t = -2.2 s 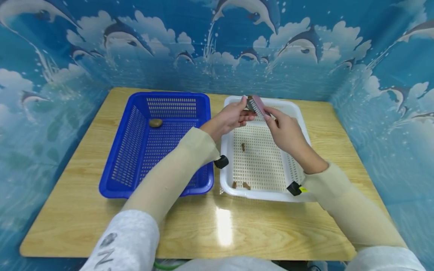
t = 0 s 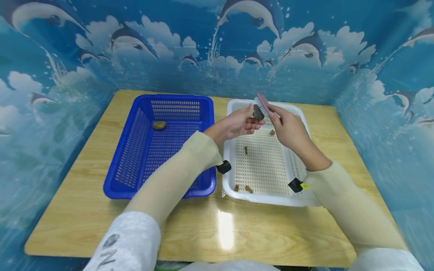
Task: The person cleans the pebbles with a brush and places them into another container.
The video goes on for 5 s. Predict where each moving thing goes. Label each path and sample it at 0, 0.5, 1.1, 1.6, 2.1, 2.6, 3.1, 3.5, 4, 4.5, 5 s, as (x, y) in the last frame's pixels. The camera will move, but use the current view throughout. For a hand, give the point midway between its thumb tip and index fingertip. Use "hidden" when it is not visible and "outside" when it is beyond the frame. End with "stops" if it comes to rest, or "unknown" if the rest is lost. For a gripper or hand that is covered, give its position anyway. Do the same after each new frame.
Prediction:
dark gray pebble: (258, 113) (252, 113) (248, 116) (252, 116) (252, 115) (244, 109) (246, 115) (251, 114) (247, 114) (252, 115) (250, 111)
pink scrub brush: (265, 107) (261, 110) (260, 112) (260, 112) (261, 109) (257, 109) (256, 109) (260, 110) stops
left hand: (257, 107) (255, 107) (252, 108) (252, 112) (250, 110) (243, 104) (248, 107) (249, 107) (249, 106) (253, 108) (250, 106)
right hand: (268, 107) (266, 111) (263, 112) (263, 112) (264, 109) (260, 110) (259, 109) (262, 110) stops

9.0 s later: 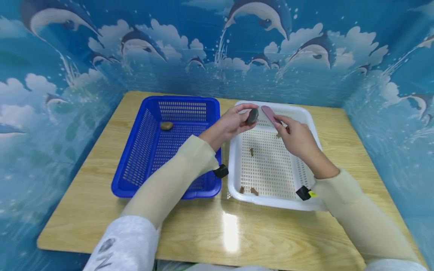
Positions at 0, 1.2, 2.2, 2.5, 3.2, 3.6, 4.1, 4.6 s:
dark gray pebble: (252, 117) (255, 122) (246, 116) (219, 110) (183, 121) (182, 126) (183, 126) (184, 132)
pink scrub brush: (272, 118) (272, 125) (281, 127) (279, 128) (278, 130) (276, 130) (283, 131) (284, 134)
left hand: (253, 109) (259, 108) (243, 111) (219, 105) (182, 117) (181, 122) (181, 122) (191, 116)
right hand: (275, 118) (273, 125) (280, 121) (279, 124) (277, 125) (275, 124) (283, 124) (283, 128)

